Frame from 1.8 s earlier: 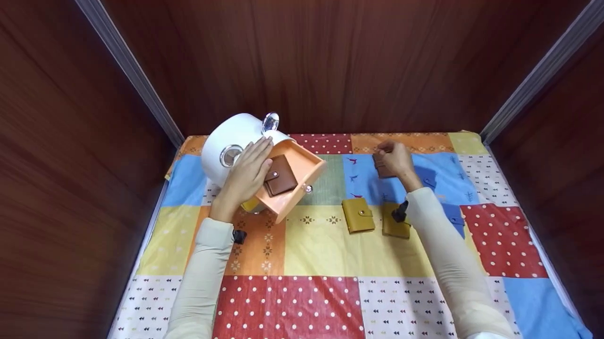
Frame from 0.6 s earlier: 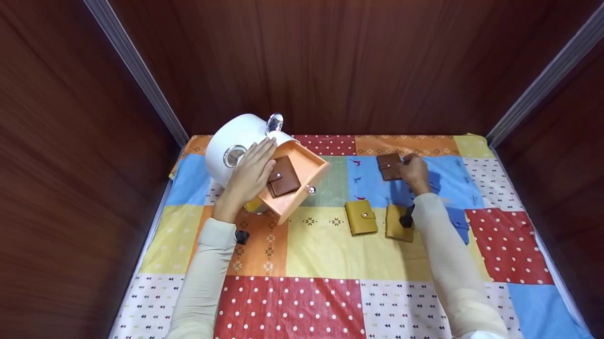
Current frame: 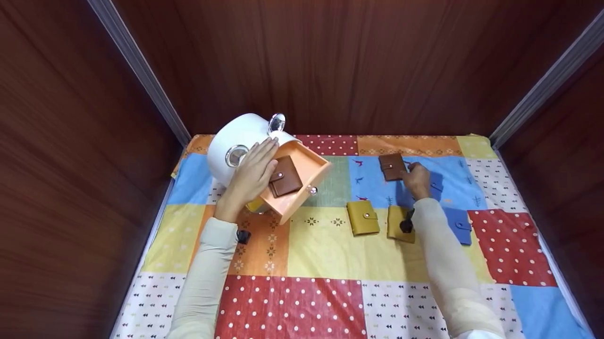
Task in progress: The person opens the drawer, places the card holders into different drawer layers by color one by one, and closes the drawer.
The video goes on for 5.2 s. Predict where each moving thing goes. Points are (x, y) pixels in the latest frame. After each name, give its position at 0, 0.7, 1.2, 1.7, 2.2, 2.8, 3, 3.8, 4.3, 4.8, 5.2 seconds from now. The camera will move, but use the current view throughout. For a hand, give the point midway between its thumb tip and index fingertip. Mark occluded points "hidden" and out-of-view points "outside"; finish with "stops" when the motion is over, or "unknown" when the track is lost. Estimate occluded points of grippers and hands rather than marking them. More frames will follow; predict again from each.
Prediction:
right hand: (409, 166) (407, 169) (410, 172) (406, 179) (402, 176) (406, 168) (404, 173) (402, 173) (403, 166) (404, 163) (403, 161)

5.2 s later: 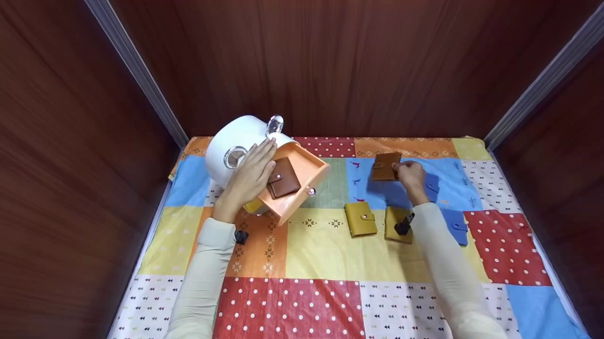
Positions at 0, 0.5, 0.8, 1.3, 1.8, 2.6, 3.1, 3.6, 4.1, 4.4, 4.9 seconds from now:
brown card holder: (386, 167) (385, 161) (383, 159) (380, 155) (378, 152) (370, 147) (366, 146) (355, 146) (345, 147) (339, 147) (327, 147)
right hand: (399, 163) (398, 157) (397, 155) (394, 150) (391, 147) (386, 140) (381, 139) (370, 138) (360, 138) (354, 139) (341, 140)

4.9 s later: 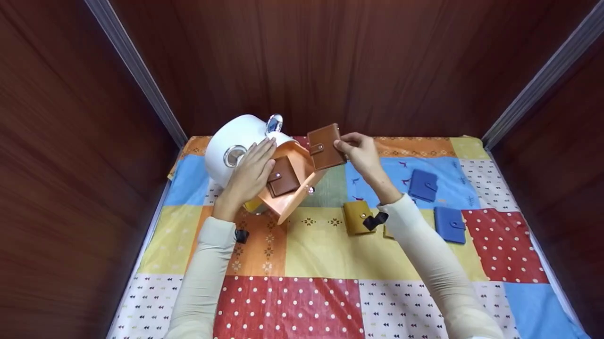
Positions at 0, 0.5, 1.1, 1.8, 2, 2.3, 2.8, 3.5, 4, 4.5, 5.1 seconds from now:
brown card holder: (327, 147) (311, 151) (303, 156) (294, 160) (294, 160) (296, 162) (296, 164) stops
right hand: (340, 139) (325, 143) (315, 147) (308, 150) (309, 150) (313, 150) (316, 151) (315, 153) (323, 152) (329, 162) (322, 180)

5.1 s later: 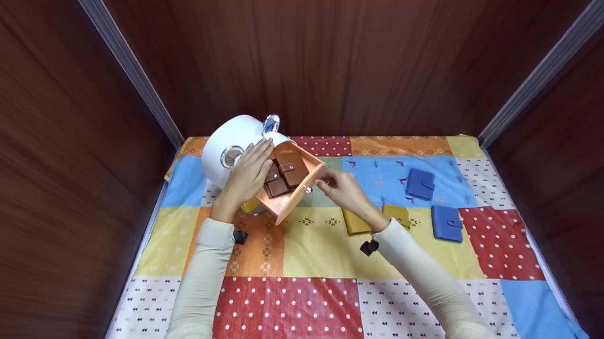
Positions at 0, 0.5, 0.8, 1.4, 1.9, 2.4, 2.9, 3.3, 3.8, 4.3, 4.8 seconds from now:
orange drawer: (291, 180) (291, 180) (290, 180) (289, 179) (286, 177) (283, 175) (280, 172) (278, 167) (280, 160) stops
right hand: (320, 179) (311, 188) (310, 190) (308, 188) (303, 184) (296, 179) (291, 175) (285, 171) (282, 168) (279, 166) (278, 165)

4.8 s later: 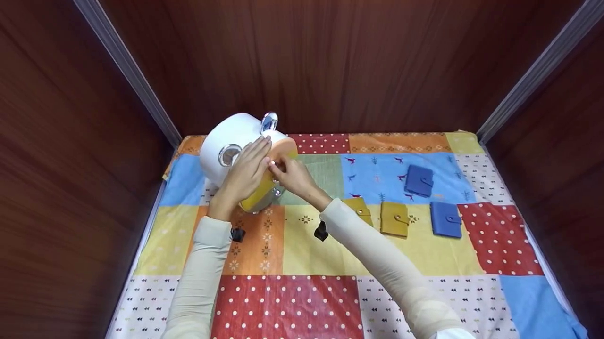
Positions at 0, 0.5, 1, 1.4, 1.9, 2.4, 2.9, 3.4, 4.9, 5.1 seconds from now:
yellow drawer: (267, 185) (267, 185) (267, 185) (267, 185) (269, 180) (269, 180) (270, 180) (273, 181) (282, 186) (283, 186)
right hand: (276, 164) (276, 164) (279, 167) (284, 172) (281, 178) (279, 178) (280, 178) (284, 180) (300, 192) (301, 194)

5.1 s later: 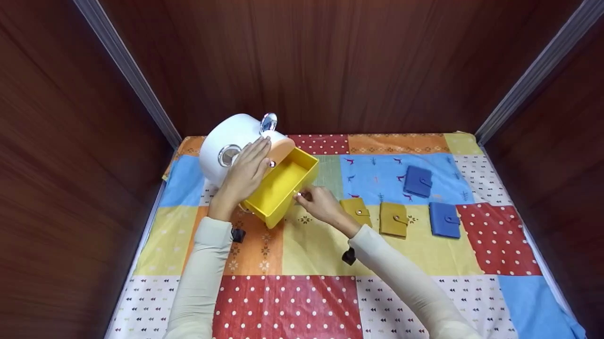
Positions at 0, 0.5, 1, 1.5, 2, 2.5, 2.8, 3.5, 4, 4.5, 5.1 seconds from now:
right hand: (301, 195) (306, 199) (308, 202) (311, 204) (310, 204) (327, 194) (338, 188) (362, 183) (370, 188) (372, 195) (368, 201)

